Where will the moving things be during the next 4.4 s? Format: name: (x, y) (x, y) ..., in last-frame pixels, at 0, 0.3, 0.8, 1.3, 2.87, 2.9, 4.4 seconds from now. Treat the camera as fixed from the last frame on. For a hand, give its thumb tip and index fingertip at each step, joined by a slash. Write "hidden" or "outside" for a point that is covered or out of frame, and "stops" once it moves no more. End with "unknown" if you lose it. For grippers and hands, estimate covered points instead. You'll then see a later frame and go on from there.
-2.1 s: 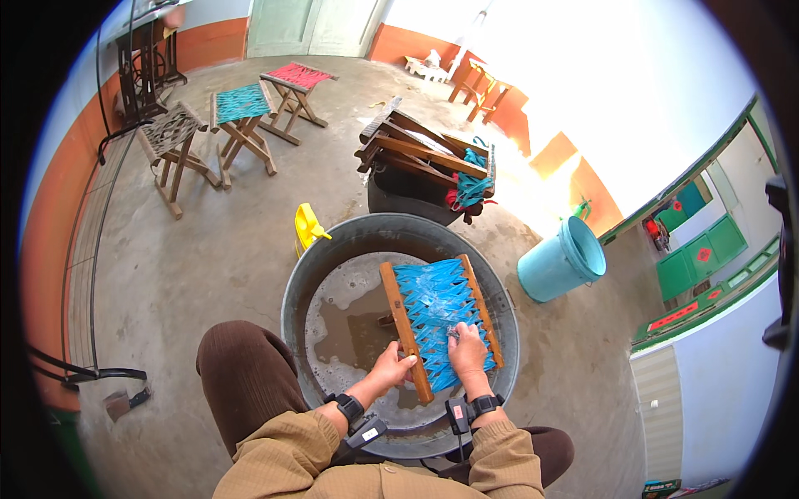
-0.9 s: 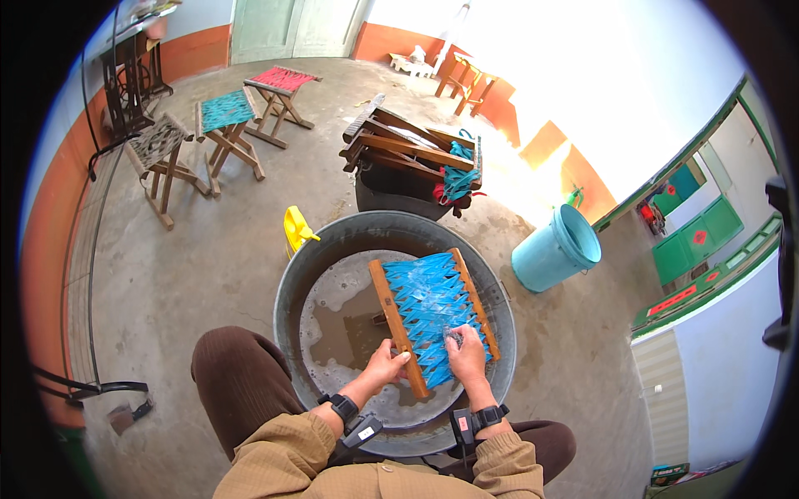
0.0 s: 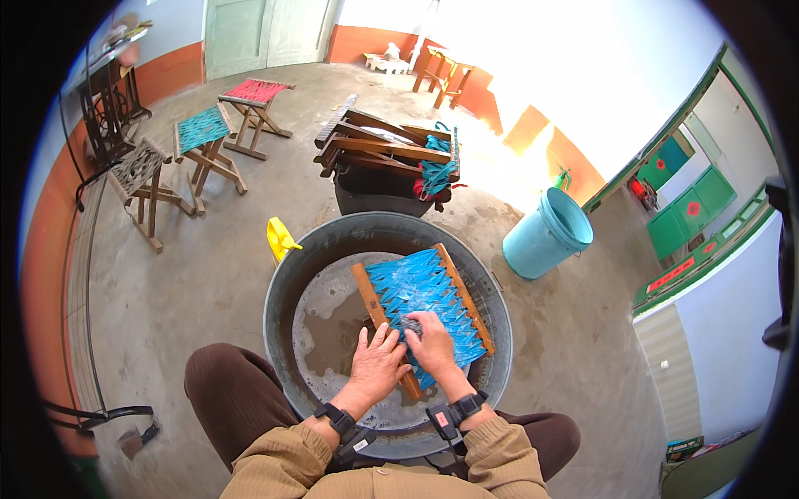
gray steel wool scrubber: (411, 327) (418, 315) (446, 314) (437, 307) (436, 309) (439, 309) (403, 311)
left hand: (406, 369)/(403, 346) (407, 369)/(403, 347) (408, 369)/(403, 348) (409, 368)/(405, 347) (410, 368)/(407, 346) (410, 369)/(407, 346) (400, 349)/(376, 320)
right hand: (410, 331)/(413, 317) (421, 322)/(423, 315) (440, 319)/(443, 312) (429, 311)/(432, 305) (429, 315)/(435, 307) (431, 314)/(437, 306) (403, 317)/(405, 308)

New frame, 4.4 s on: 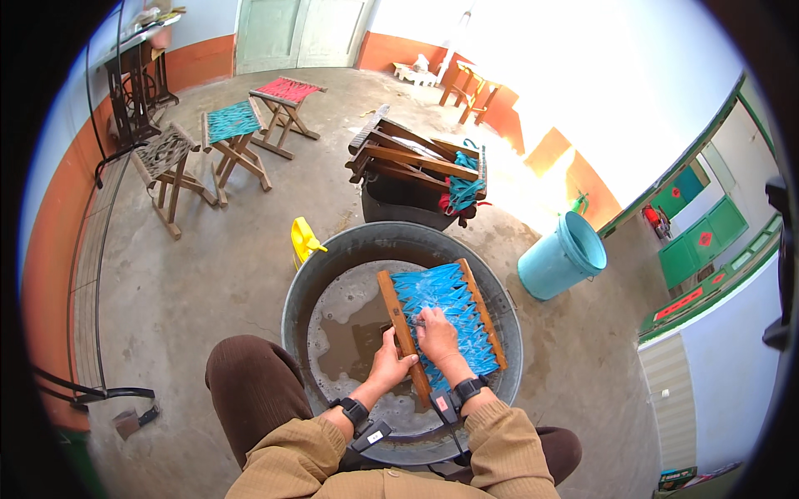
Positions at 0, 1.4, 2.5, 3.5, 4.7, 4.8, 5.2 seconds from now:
gray steel wool scrubber: (421, 321) (427, 305) (427, 305) (422, 310) (436, 315) (424, 322) (418, 326)
right hand: (420, 327)/(423, 318) (420, 314)/(423, 306) (421, 310)/(424, 304) (420, 313)/(423, 307) (431, 320)/(434, 314) (425, 322)/(428, 316) (422, 326)/(425, 320)

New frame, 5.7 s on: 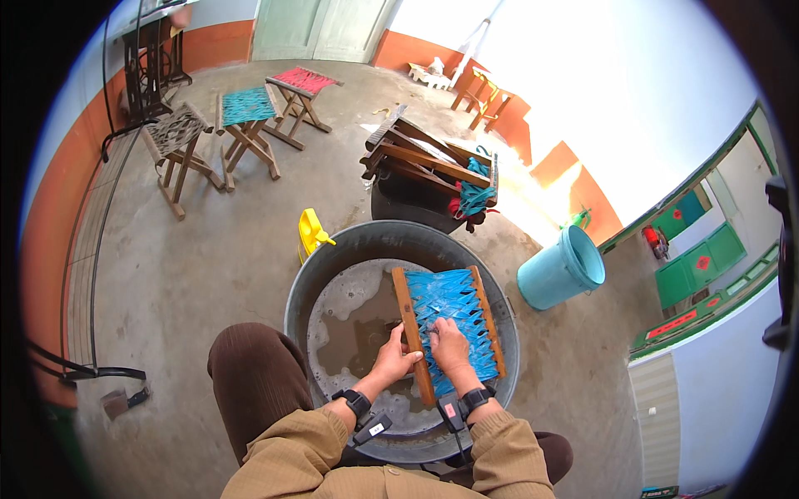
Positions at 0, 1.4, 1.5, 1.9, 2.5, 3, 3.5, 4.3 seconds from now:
gray steel wool scrubber: (434, 329) (431, 337) (441, 333) (451, 329) (426, 333) (482, 334) (452, 319) (454, 322)
right hand: (429, 332)/(433, 326) (432, 340)/(438, 332) (435, 338)/(440, 331) (443, 332)/(448, 326) (428, 336)/(433, 330) (474, 332)/(482, 327) (451, 321)/(452, 318) (450, 326)/(454, 321)

